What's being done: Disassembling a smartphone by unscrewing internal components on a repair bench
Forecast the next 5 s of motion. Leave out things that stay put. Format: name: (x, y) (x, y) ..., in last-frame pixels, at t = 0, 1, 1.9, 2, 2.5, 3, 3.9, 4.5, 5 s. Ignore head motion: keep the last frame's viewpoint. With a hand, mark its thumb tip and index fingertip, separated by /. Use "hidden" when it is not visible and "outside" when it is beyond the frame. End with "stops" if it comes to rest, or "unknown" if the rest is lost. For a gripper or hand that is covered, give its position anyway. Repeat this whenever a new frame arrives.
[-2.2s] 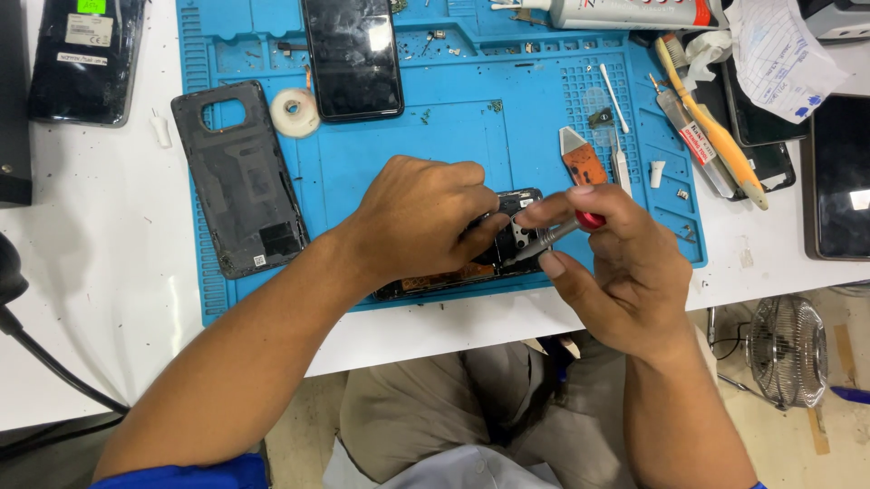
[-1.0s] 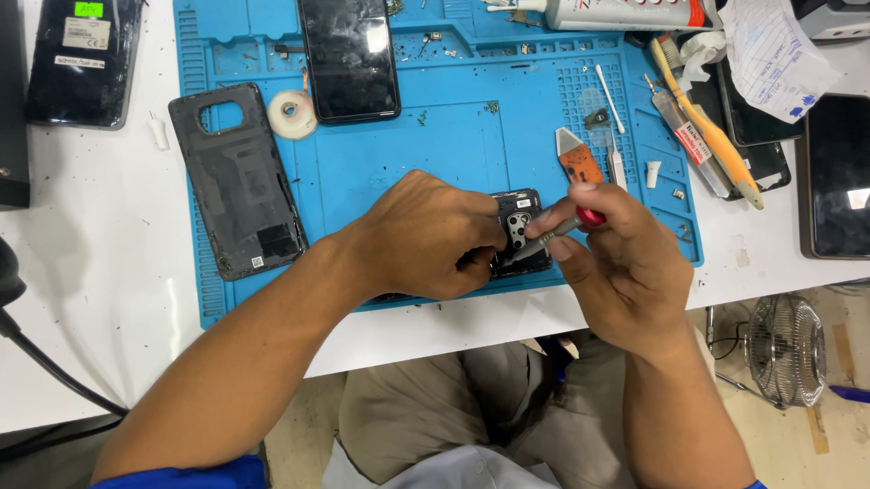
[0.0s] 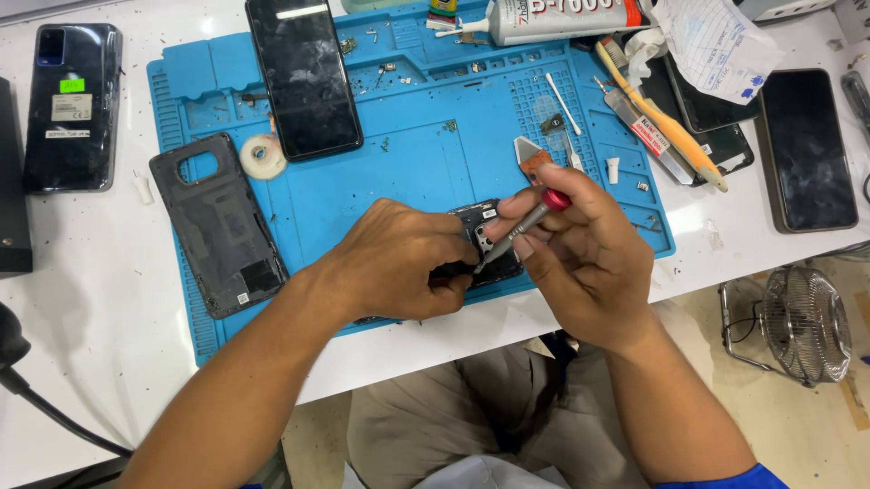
silver screwdriver with red cap: (519, 230) (596, 189) (596, 220) stops
black motherboard cover with graphite flap: (488, 243) (488, 243) (488, 243) (488, 243) (488, 243) (462, 242) (476, 245) (502, 239) (524, 232)
left hand: (453, 275)/(461, 277) (409, 172)/(402, 150) (451, 230)/(419, 225) (449, 228)/(418, 225) (420, 184)/(399, 209) (419, 185)/(404, 206) (435, 246)/(430, 237) stops
right hand: (521, 242)/(544, 174) (592, 187)/(605, 138) (622, 244)/(618, 184) (623, 247)/(618, 184) (472, 269)/(484, 228) (446, 263)/(468, 242) (479, 240)/(484, 252) (512, 229)/(513, 247) (535, 223)/(532, 239)

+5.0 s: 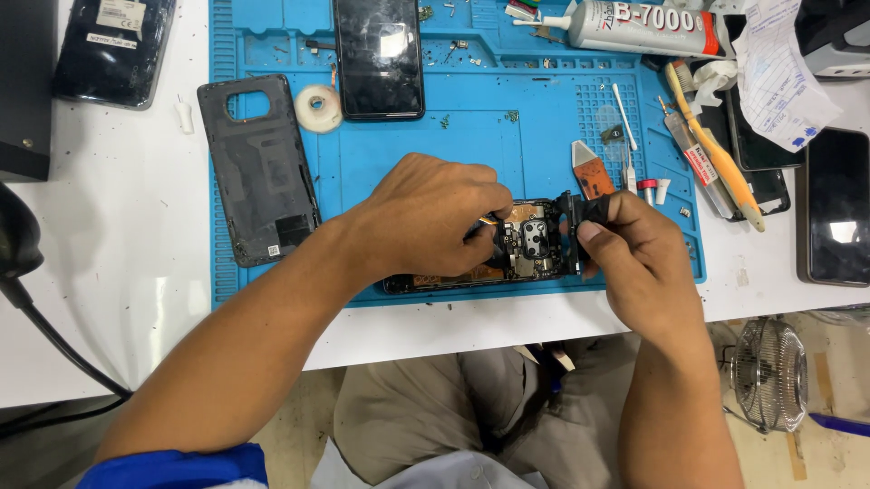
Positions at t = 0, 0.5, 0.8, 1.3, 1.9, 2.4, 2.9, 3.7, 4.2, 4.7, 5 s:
opened smartphone with exposed internals: (470, 247) (470, 247) (470, 247) (471, 247) (471, 243) (469, 243) (470, 244) (470, 243) (476, 239) (476, 215) (478, 179)
black motherboard cover with graphite flap: (576, 234) (586, 231) (588, 231) (588, 230) (578, 222) (576, 216) (580, 210) (704, 177) (727, 211) (715, 219) (714, 217)
left hand: (482, 233)/(489, 224) (486, 233)/(478, 233) (497, 240)/(482, 234) (502, 298)/(507, 208) (509, 287)/(541, 217) (509, 293)/(545, 229) (508, 295)/(547, 231) (508, 291)/(546, 229) (509, 282)/(493, 202) (511, 251)/(473, 173) (535, 196)/(467, 106)
right hand: (592, 226)/(584, 241) (602, 224)/(611, 238) (606, 224)/(617, 240) (605, 223)/(614, 237) (576, 218)/(590, 211) (583, 195)/(565, 218) (582, 188)/(592, 230) (724, 149)/(707, 123) (734, 200)/(765, 173) (722, 202)/(756, 187) (716, 195)/(763, 171)

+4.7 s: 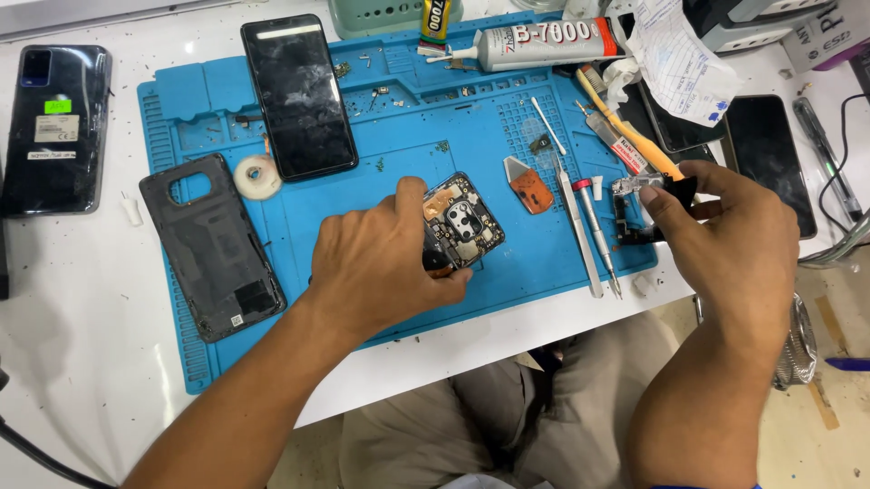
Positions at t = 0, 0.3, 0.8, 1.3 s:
opened smartphone with exposed internals: (427, 247) (417, 216) (442, 197) (426, 203)
left hand: (463, 277)/(412, 212) (465, 225)/(389, 153) (434, 216)/(418, 152) (435, 222)/(453, 169)
right hand: (648, 192)/(679, 171) (639, 188)/(677, 157) (478, 258)/(478, 203) (470, 260)/(496, 165)

